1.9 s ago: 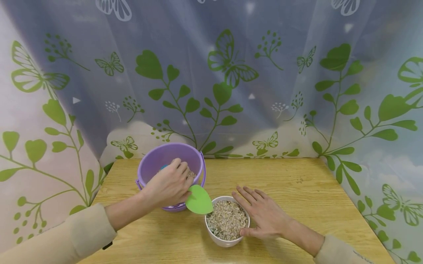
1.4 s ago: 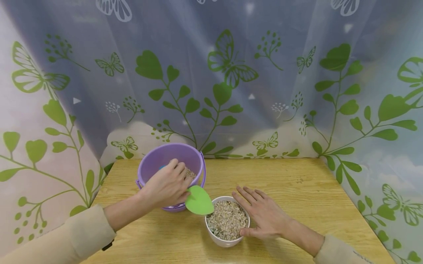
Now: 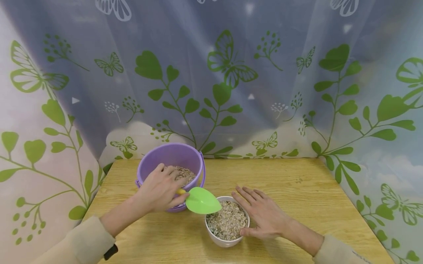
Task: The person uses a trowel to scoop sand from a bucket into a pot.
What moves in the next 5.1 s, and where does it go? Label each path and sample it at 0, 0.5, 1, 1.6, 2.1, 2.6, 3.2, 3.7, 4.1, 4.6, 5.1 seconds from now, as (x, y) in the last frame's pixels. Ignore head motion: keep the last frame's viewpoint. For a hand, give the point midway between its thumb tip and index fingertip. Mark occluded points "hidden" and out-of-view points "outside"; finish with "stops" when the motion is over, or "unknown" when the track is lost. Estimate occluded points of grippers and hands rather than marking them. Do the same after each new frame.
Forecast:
green toy trowel with yellow handle: (196, 198) (192, 196) (186, 188) (177, 176) (170, 167) (166, 164) (164, 165) (162, 167) (161, 170) (164, 171) (167, 174)
left hand: (188, 184) (183, 184) (177, 176) (166, 168) (159, 163) (156, 158) (156, 159) (155, 159) (154, 161) (158, 163) (162, 166)
right hand: (233, 207) (233, 205) (225, 196) (213, 179) (204, 169) (201, 161) (197, 158) stops

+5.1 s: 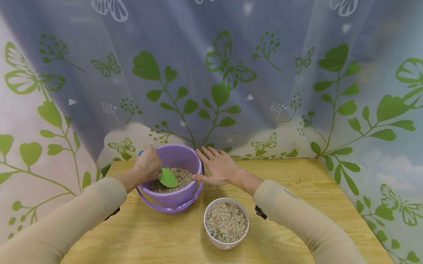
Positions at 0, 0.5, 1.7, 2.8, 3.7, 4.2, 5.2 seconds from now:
green toy trowel with yellow handle: (165, 175) (166, 176) (172, 174) (174, 175) (175, 179) (176, 180) (173, 175)
left hand: (160, 168) (163, 168) (171, 165) (173, 167) (175, 171) (177, 172) (170, 166)

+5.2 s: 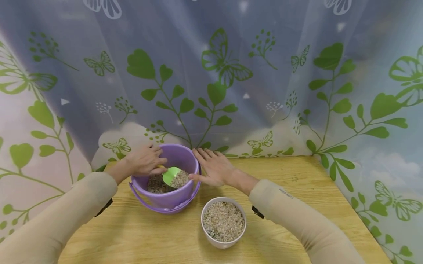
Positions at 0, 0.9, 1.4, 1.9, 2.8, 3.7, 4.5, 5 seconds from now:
green toy trowel with yellow handle: (169, 175) (164, 168) (161, 166) (161, 166) (166, 164) (177, 165) (192, 177) (197, 184)
left hand: (166, 166) (158, 161) (153, 160) (154, 160) (158, 158) (169, 158) (184, 168) (189, 173)
right hand: (192, 160) (192, 160) (193, 160) (192, 160) (210, 168) (225, 185) (229, 199) (231, 205)

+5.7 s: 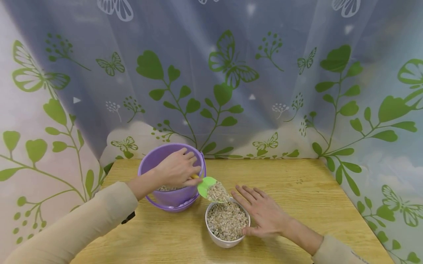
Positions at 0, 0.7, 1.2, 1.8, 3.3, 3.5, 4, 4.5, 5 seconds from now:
green toy trowel with yellow handle: (206, 186) (209, 192) (209, 195) (209, 195) (197, 198) stops
left hand: (198, 175) (202, 179) (204, 181) (203, 182) (190, 182) stops

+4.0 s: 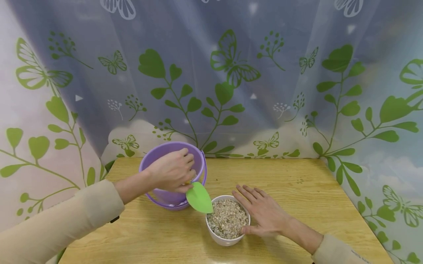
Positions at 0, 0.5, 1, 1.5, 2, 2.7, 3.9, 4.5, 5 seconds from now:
green toy trowel with yellow handle: (196, 194) (195, 194) (196, 195) (198, 195) (198, 192) (187, 180) (170, 164) (168, 163) (167, 162)
left hand: (189, 178) (189, 178) (190, 179) (191, 179) (190, 178) (178, 169) (163, 155) stops
right hand: (235, 205) (235, 204) (236, 205) (235, 204) (235, 204) (232, 199) (204, 167) (200, 162) (199, 160)

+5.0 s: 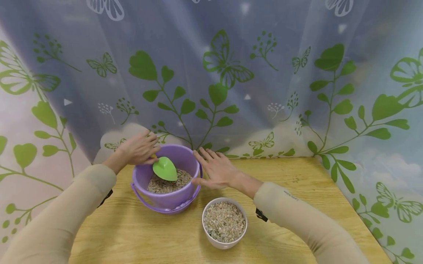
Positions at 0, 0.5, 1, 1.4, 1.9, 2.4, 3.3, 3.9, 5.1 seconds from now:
green toy trowel with yellow handle: (161, 166) (162, 166) (164, 168) (164, 170) (166, 172) (168, 175) (172, 180) (174, 180) (170, 173)
left hand: (158, 155) (160, 156) (163, 158) (164, 160) (166, 162) (167, 165) (170, 171) (172, 171) (165, 164)

